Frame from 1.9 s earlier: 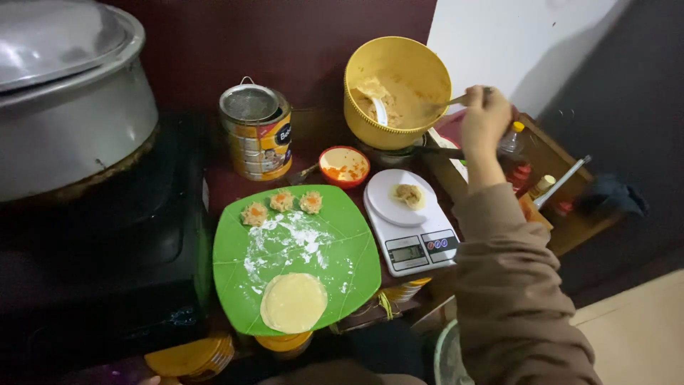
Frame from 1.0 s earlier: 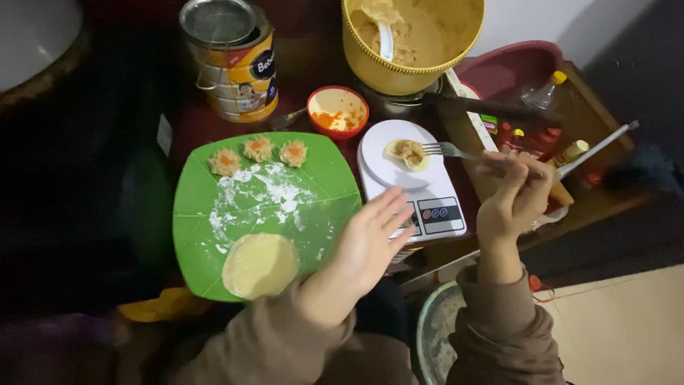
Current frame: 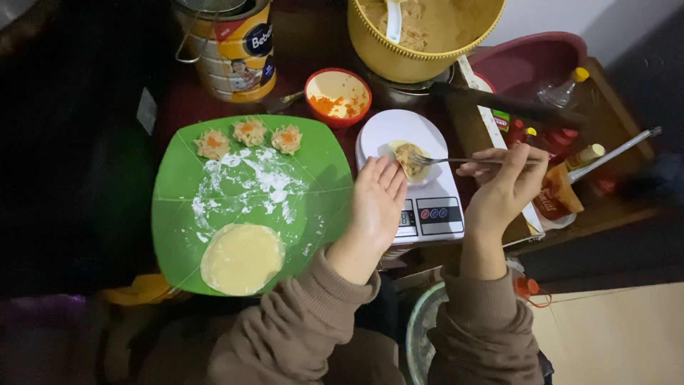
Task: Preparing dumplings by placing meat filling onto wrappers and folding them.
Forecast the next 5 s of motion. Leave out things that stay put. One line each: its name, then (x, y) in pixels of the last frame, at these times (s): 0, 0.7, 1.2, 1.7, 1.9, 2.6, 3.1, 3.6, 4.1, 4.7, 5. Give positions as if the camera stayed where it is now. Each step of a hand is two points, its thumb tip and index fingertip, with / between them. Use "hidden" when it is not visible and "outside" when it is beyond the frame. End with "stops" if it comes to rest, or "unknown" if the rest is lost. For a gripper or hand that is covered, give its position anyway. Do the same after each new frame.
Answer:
metal fork: (460, 160) (465, 167) (473, 179) (464, 184) (466, 180) (457, 172) (429, 194) (453, 188) (467, 178) (506, 42) (458, 24)
left hand: (370, 153)/(384, 155) (371, 159)/(391, 160) (368, 160)/(391, 157) (366, 158)/(388, 159) (366, 158)/(389, 158) (363, 157)/(386, 154) (363, 158)/(386, 156) (361, 156)/(384, 153) (361, 159)/(386, 154) (344, 224)/(369, 197) (278, 239)/(311, 199)
right hand: (528, 148)/(510, 150) (537, 175)/(515, 180) (533, 194)/(521, 193) (527, 194)/(513, 190) (532, 189)/(515, 188) (506, 190)/(497, 181) (456, 217)/(450, 213) (513, 204)/(499, 200) (539, 202)/(516, 197) (543, 51)/(567, 60) (502, 5)/(496, 10)

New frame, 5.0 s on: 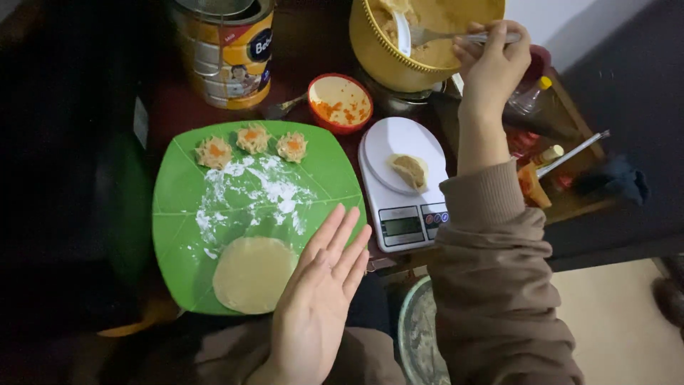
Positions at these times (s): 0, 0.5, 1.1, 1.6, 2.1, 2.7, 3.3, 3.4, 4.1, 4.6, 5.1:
metal fork: (460, 36) (501, 37) (445, 23) (465, 20) (456, 38) (494, 17) (420, 37) (417, 45) (476, 30) (435, 44) (504, 35)
left hand: (319, 253)/(340, 209) (297, 253)/(320, 208) (289, 268)/(313, 217) (269, 274)/(292, 218) (272, 277)/(295, 222) (268, 286)/(295, 228) (254, 284)/(281, 227) (257, 283)/(282, 226) (255, 285)/(280, 228) (251, 286)/(278, 227) (255, 279)/(280, 223)
right hand: (501, 23)/(495, 26) (554, 25)/(541, 27) (453, 19)/(445, 21) (513, 8)/(494, 7) (493, 27)/(479, 27) (547, 1)/(528, 3) (425, 45)/(417, 34) (429, 47)/(421, 36) (521, 33)/(509, 22) (458, 43)/(448, 36) (559, 30)/(529, 29)

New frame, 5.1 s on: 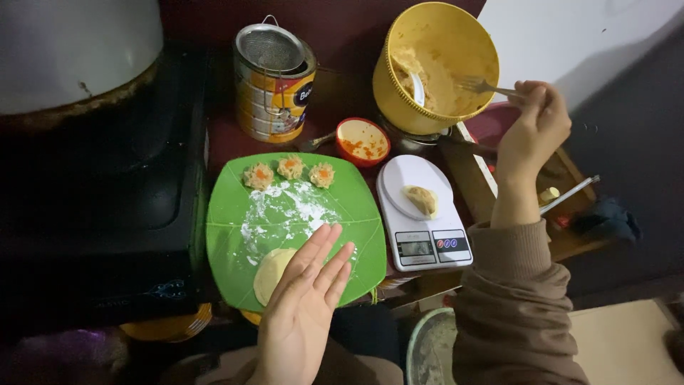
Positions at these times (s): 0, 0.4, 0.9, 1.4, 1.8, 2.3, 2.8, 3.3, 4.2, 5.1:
metal fork: (502, 91) (492, 92) (465, 103) (507, 93) (507, 190) (486, 224) (481, 222) (474, 222) (470, 228) (462, 230)
left hand: (306, 269)/(324, 228) (310, 268)/(326, 227) (309, 270)/(322, 230) (313, 270)/(327, 229) (357, 258)/(371, 227) (414, 224)/(413, 210) (413, 209)/(412, 201) stops
right hand: (545, 89)/(522, 87) (535, 94)/(517, 88) (506, 96)/(493, 94) (563, 99)/(548, 97) (576, 196)/(562, 196) (543, 242)/(530, 236) (534, 230)/(519, 226) (535, 225)/(512, 222) (507, 235)/(512, 233) (497, 247)/(503, 246)

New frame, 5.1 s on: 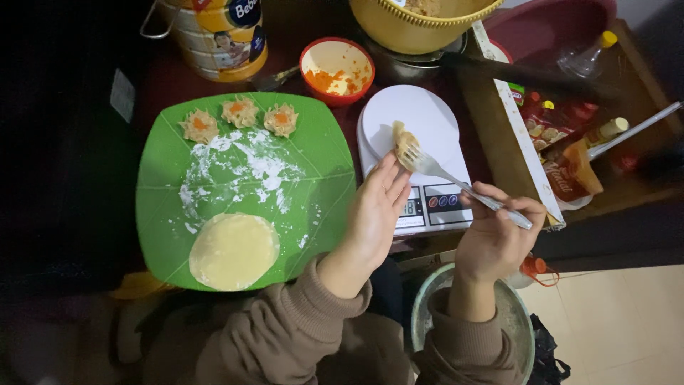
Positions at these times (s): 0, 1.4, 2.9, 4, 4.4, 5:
metal fork: (462, 185) (496, 169) (578, 93) (567, 88) (563, 86) (511, 132)
left hand: (384, 164)/(394, 149) (388, 150)/(398, 138) (104, 326)/(136, 281) (13, 360)/(50, 312) (21, 379)/(60, 331) outside/(15, 371)
right hand: (506, 209)/(517, 206) (525, 213)/(535, 213) (596, 126)/(619, 122) unknown

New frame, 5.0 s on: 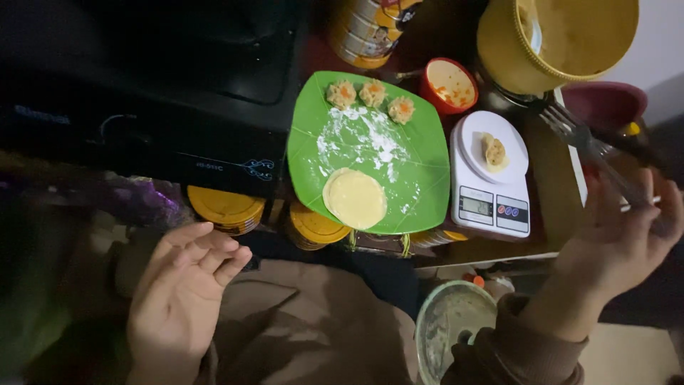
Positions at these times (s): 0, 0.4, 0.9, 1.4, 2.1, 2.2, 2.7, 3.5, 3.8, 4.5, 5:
metal fork: (598, 160) (513, 183) (426, 205) stops
dumpling wrapper with meat filling: (493, 152) (493, 152) (493, 152) (493, 152) (493, 152) (493, 152) (487, 151) (445, 262) (439, 284) (465, 275) (463, 250)
left hand: (179, 257)/(206, 230) (156, 263)/(180, 234) (195, 254)/(219, 230) (217, 256)/(240, 229) (200, 258)/(221, 233) (211, 258)/(233, 234) (359, 279)/(379, 284) (427, 234)/(464, 244) (431, 256)/(467, 267) (457, 236)/(497, 242) (452, 214)/(490, 225)
right hand: (646, 202)/(662, 189) (468, 207)/(463, 190) (420, 240)/(401, 231) (414, 241)/(409, 226) (497, 185)/(500, 179) (488, 170)/(495, 165) (488, 168)/(491, 166) (445, 301)/(456, 299) (438, 325)/(439, 326) (459, 306)/(464, 300) (463, 273)/(471, 269)

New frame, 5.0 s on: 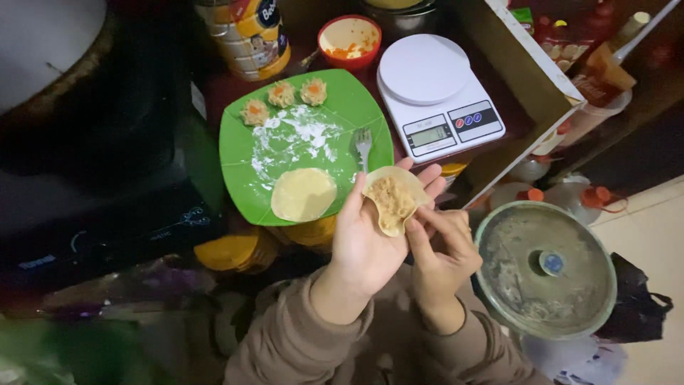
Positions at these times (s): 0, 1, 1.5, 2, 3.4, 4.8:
dumpling wrapper with meat filling: (394, 198) (362, 218) (364, 218) (358, 221) (352, 236) (358, 221)
left hand: (364, 172)/(411, 160) (331, 199)/(369, 183) (338, 208)/(371, 185) (326, 214)/(362, 188) (310, 232)/(345, 203) (320, 237)/(343, 206)
right hand: (413, 218)/(420, 210) (389, 223)/(395, 212) (380, 232)/(385, 225) (382, 232)/(385, 224) (378, 236)/(378, 230) (382, 233)/(389, 224)

